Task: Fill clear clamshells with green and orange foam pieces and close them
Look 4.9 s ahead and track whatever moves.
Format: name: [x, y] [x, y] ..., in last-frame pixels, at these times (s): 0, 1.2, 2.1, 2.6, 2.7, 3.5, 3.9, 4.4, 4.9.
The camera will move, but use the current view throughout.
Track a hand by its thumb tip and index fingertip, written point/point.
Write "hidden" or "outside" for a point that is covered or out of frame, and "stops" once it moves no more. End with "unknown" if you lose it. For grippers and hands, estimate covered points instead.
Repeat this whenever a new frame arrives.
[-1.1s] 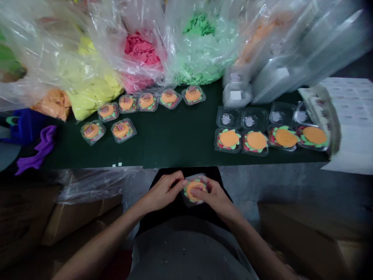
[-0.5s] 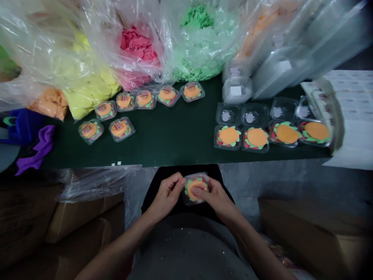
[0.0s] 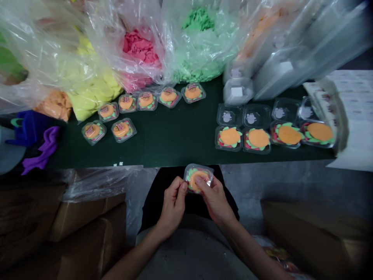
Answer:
clear clamshell with foam burger: [198, 180] [199, 180] [182, 173] [188, 184] [187, 187] [191, 185] [191, 201] [192, 180] [188, 156]
left hand: [185, 183]/[184, 195] [187, 180]/[184, 187] [169, 174]/[169, 171] [177, 177]/[176, 179] [178, 177]/[177, 179] [183, 183]/[180, 182] [191, 193]/[189, 199] [187, 169]/[183, 175] [188, 146]/[179, 153]
right hand: [195, 177]/[194, 174] [197, 177]/[196, 169] [193, 176]/[186, 166] [196, 179]/[196, 179] [196, 179]/[196, 179] [184, 198]/[185, 172] [186, 211]/[184, 191] [188, 169]/[190, 169] [184, 144]/[189, 146]

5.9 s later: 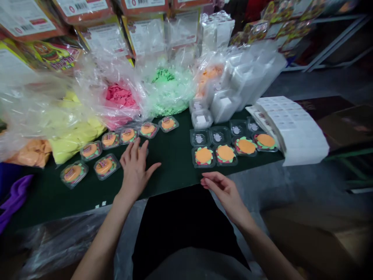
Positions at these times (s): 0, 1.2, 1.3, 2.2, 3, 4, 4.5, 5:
clear clamshell with foam burger: [203, 156] [182, 176] [182, 175] [181, 175] [180, 185] [185, 206] [186, 215] [185, 220]
left hand: [159, 161]/[150, 142] [172, 172]/[178, 169] [173, 172]/[177, 168] [177, 198]/[188, 184] [177, 192]/[183, 188] [174, 198]/[170, 212] [177, 204]/[171, 217] [179, 203]/[172, 214]
right hand: [204, 178]/[203, 175] [195, 181]/[192, 166] [194, 183]/[190, 166] [196, 176]/[191, 169] [182, 188]/[184, 168] [182, 212]/[178, 199] [189, 200]/[190, 202] [187, 204]/[192, 207]

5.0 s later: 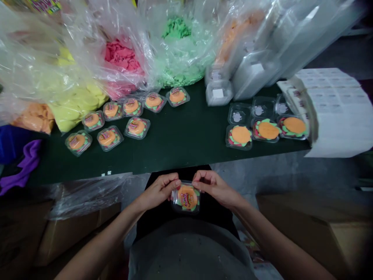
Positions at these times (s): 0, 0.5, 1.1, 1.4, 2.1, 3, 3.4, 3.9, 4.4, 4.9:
clear clamshell with foam burger: [186, 198] [184, 197] [183, 197] [182, 196] [190, 192] [189, 180] [188, 182] [190, 179] [190, 181] [187, 178]
left hand: [182, 181]/[174, 191] [178, 181]/[171, 191] [182, 180]/[172, 190] [184, 181]/[174, 188] [179, 185]/[174, 197] [178, 180]/[176, 187] [178, 181]/[176, 192] [179, 178]/[177, 186] [182, 178]/[179, 182] [178, 175]/[177, 177]
right hand: [191, 184]/[195, 186] [194, 189]/[196, 187] [190, 188]/[193, 189] [189, 189]/[190, 189] [185, 192]/[186, 187] [190, 175]/[187, 172] [189, 178]/[187, 172] [189, 177]/[189, 169] [188, 179]/[188, 174] [190, 176]/[189, 169]

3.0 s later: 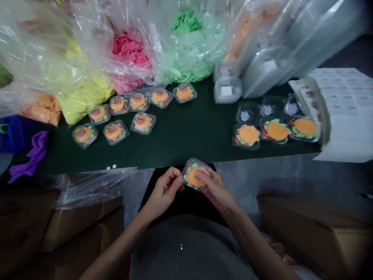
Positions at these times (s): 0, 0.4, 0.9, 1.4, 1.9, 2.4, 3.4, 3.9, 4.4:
clear clamshell with foam burger: [196, 176] [195, 177] [197, 175] [197, 177] [194, 173] [190, 167] [177, 140] [179, 113] [98, 164]
left hand: [183, 176]/[181, 183] [184, 177]/[181, 188] [185, 174]/[182, 183] [187, 174]/[184, 178] [183, 171]/[182, 173] [177, 163]/[176, 164] [160, 151]/[158, 148] [130, 149]/[129, 147] [116, 169]/[102, 153]
right hand: [195, 172]/[191, 169] [194, 175]/[192, 169] [195, 174]/[194, 166] [193, 175]/[193, 171] [196, 172]/[195, 166] [203, 164]/[197, 156] [175, 142]/[179, 134] [182, 115]/[186, 109] [104, 164]/[108, 152]

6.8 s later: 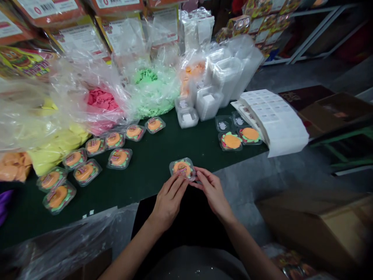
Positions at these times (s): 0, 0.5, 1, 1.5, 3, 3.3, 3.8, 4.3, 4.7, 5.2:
clear clamshell with foam burger: [182, 169] [182, 170] [178, 200] [180, 207] [175, 210] [176, 220] [178, 227] [178, 208] [182, 214] [182, 217]
left hand: [180, 192]/[190, 179] [173, 194]/[174, 188] [174, 202]/[178, 196] [164, 207]/[164, 215] [162, 204]/[161, 208] [163, 209]/[161, 213] [170, 212]/[167, 215] [163, 200]/[163, 204] [169, 209]/[169, 211] [171, 208]/[170, 211]
right hand: [197, 171]/[192, 167] [183, 168]/[183, 157] [176, 202]/[181, 190] [174, 209]/[173, 200] [175, 205]/[174, 201] [175, 206]/[180, 207] [173, 214]/[179, 215] [174, 221]/[171, 200] [173, 222]/[172, 209] [177, 206]/[178, 204]

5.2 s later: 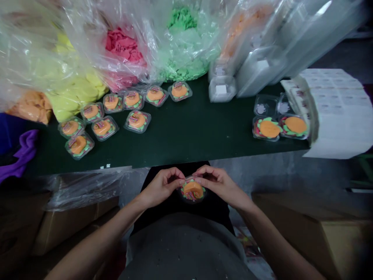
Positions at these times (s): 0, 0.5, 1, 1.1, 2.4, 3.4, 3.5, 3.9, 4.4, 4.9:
clear clamshell with foam burger: [192, 190] [189, 191] [189, 190] [188, 186] [198, 173] [192, 183] [192, 184] [191, 184] [195, 171] [194, 177]
left hand: [187, 180]/[185, 182] [186, 182]/[184, 184] [188, 179]/[185, 182] [189, 178]/[185, 180] [187, 169]/[182, 179] [190, 169]/[185, 173] [189, 169]/[184, 173] [195, 170]/[189, 173] [186, 165]/[183, 170] [188, 165]/[186, 166]
right hand: [195, 180]/[194, 178] [189, 179]/[194, 181] [191, 181]/[192, 178] [190, 193]/[189, 177] [200, 168]/[196, 163] [187, 185]/[189, 174] [186, 185]/[188, 173] [187, 186]/[188, 174] [201, 163]/[200, 161] [203, 171]/[205, 168]

